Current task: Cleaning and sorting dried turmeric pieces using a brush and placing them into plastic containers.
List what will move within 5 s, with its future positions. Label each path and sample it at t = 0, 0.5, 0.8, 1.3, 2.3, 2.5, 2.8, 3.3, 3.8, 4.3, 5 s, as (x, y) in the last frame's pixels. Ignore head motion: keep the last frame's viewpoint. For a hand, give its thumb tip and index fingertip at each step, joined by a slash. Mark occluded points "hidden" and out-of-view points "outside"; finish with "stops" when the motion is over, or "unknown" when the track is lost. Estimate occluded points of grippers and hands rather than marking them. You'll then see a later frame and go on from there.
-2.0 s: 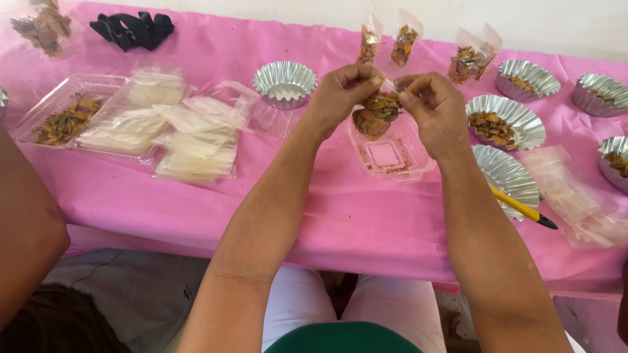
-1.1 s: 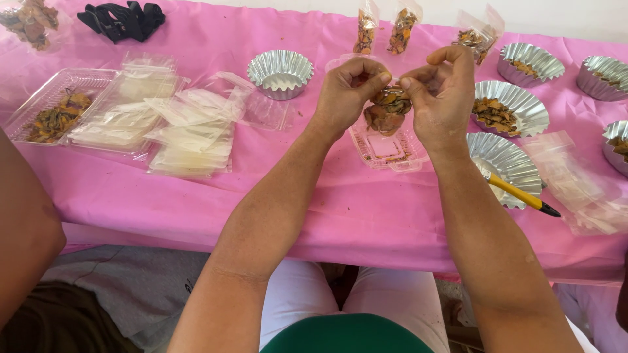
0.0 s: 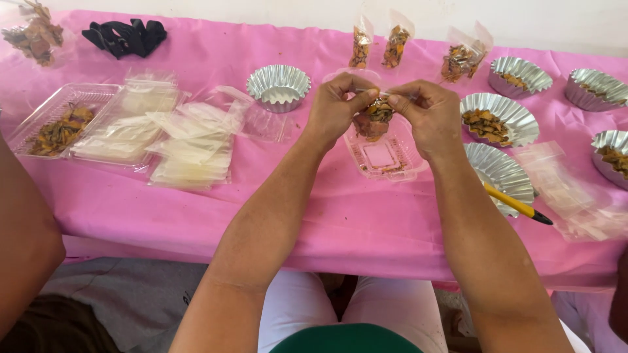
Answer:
clear zip bag of dried turmeric: (373, 116) (370, 113) (371, 114) (384, 121) (385, 123) (376, 109) (372, 109) (368, 103) (372, 106) (366, 117) (363, 125)
left hand: (380, 93)/(376, 84) (367, 85)/(366, 81) (371, 85)/(369, 80) (376, 85)/(380, 82) (376, 86)/(386, 75) (371, 81)/(384, 74) (367, 75)/(381, 68) (353, 66)/(371, 59) (365, 74)/(381, 66) (371, 83)/(385, 73) (374, 90)/(386, 83)
right hand: (386, 96)/(391, 87) (396, 89)/(397, 78) (404, 87)/(401, 82) (411, 75)/(403, 67) (432, 80)/(428, 82) (410, 82)/(406, 78) (412, 81)/(407, 75) (409, 90)/(401, 59) (406, 84)/(408, 79) (404, 102)/(399, 94) (408, 116)/(396, 116)

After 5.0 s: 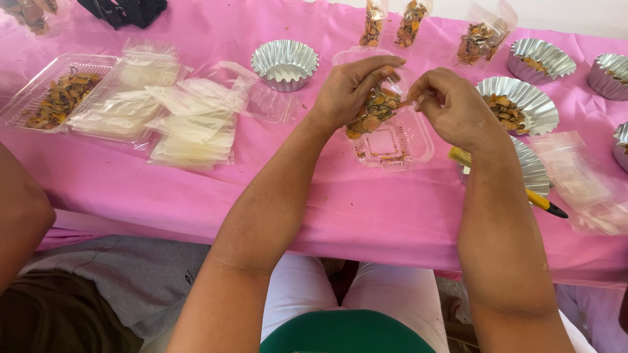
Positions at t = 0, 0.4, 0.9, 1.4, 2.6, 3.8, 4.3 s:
clear zip bag of dried turmeric: (375, 108) (376, 116) (385, 96) (391, 98) (409, 110) (389, 96) (398, 91)
left hand: (390, 69)/(403, 62) (396, 79)/(406, 75) (386, 61)/(395, 67) (392, 71)/(392, 72) (401, 84)/(401, 74) (389, 71)/(389, 63) (381, 60)/(380, 54)
right hand: (423, 100)/(411, 99) (413, 114)/(402, 117) (422, 79)/(416, 71) (410, 84)/(415, 59) (407, 88)/(427, 49) (411, 72)/(415, 62) (427, 61)/(431, 54)

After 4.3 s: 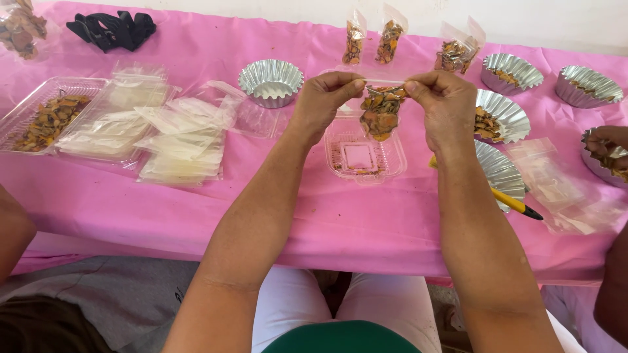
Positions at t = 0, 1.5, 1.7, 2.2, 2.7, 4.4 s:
clear zip bag of dried turmeric: (382, 110) (373, 117) (373, 122) (368, 107) (409, 90) (461, 49)
left hand: (364, 82)/(363, 77) (366, 84)/(367, 85) (371, 90)/(371, 88) (351, 76)/(354, 70) (380, 116)/(380, 64) (351, 86)/(333, 49)
right hand: (407, 82)/(411, 75) (391, 91)/(394, 92) (381, 97)/(384, 97) (392, 93)/(394, 86) (439, 78)/(441, 80) (482, 33)/(485, 23)

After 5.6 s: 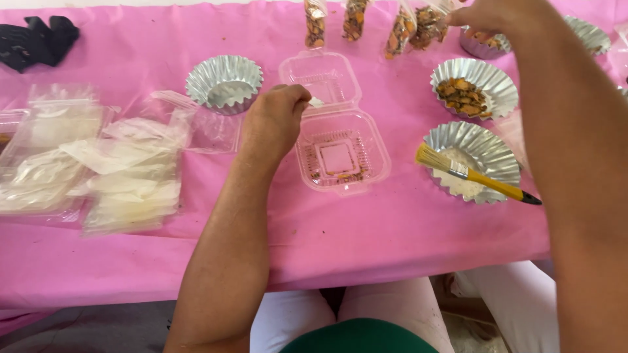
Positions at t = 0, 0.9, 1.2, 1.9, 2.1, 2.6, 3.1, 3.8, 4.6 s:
fluted metal tin of turmeric pieces: (473, 89) (471, 90) (482, 56) (248, 187) (223, 163) stops
yellow-handled paintbrush: (474, 176) (474, 176) (474, 176) (474, 176) (474, 176) (474, 176) (474, 176) (474, 176) (454, 165)
small orange dried turmeric slice: hidden hidden hidden hidden hidden hidden hidden (237, 160) (254, 124)
left hand: (304, 103)/(308, 100) (274, 98)/(299, 71) (270, 87)/(287, 64) (210, 155)/(217, 143) (226, 183)/(238, 176) (221, 189)/(238, 192) (217, 181)/(236, 182) (223, 159)/(233, 164) (249, 123)/(250, 116)
right hand: (446, 21)/(462, 27) (504, 103)/(513, 83) (517, 72)/(527, 54) (280, 153)/(264, 135) (282, 148)/(273, 124) (426, 133)/(416, 112) (505, 131)/(496, 116) (337, 256)/(316, 237) (426, 170)/(426, 154)

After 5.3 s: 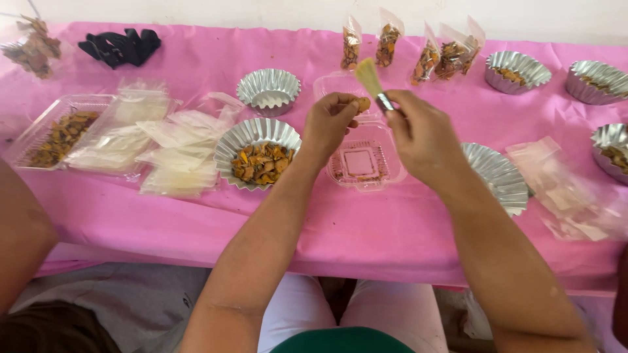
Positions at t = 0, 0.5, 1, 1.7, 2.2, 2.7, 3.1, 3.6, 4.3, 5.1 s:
yellow-handled paintbrush: (390, 110) (379, 131) (392, 126) (391, 125) (404, 125) (414, 119) (415, 119) (408, 126) (403, 127) (381, 136)
small orange dried turmeric slice: (362, 103) (350, 102) (359, 111) (372, 123) (360, 114) (366, 133) (349, 168) stops
left hand: (357, 105)/(358, 101) (345, 101)/(347, 97) (373, 124)/(381, 119) (367, 132)/(372, 113) (353, 123)/(356, 105) (360, 138)/(365, 123) (330, 135)/(326, 131) (272, 165)/(274, 159) (276, 153)/(286, 142) (311, 129)/(314, 107)
right hand: (393, 119)/(384, 102) (381, 139)/(375, 131) (376, 124)/(375, 117) (377, 131)/(378, 116) (386, 132)/(389, 128) (405, 115)/(408, 120) (405, 114)/(411, 119) (400, 123)/(400, 124) (393, 125)/(395, 125) (370, 137)/(367, 115)

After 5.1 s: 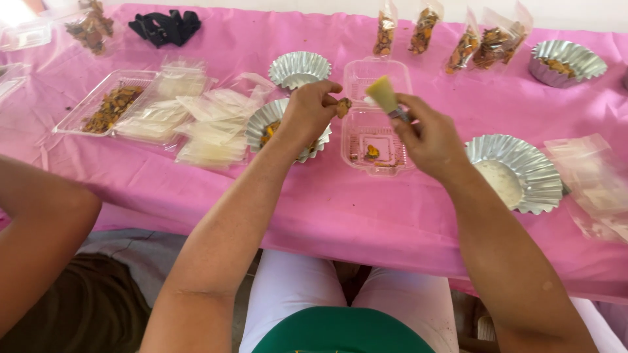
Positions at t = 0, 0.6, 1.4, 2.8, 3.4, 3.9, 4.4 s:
yellow-handled paintbrush: (406, 121) (423, 106) (417, 112) (422, 114) stops
brownish dried turmeric slice: (342, 107) (369, 91) (395, 101) (377, 128) (399, 133) stops
left hand: (336, 111)/(342, 90) (360, 95)/(361, 52) (395, 113)/(394, 102) (369, 126)/(364, 123) (291, 135)/(288, 128) (280, 118)/(283, 123) (281, 128)/(283, 124)
right hand: (395, 122)/(394, 100) (411, 106)/(410, 93) (401, 110)/(407, 98) (411, 109)/(417, 116) (409, 112)/(414, 116) stops

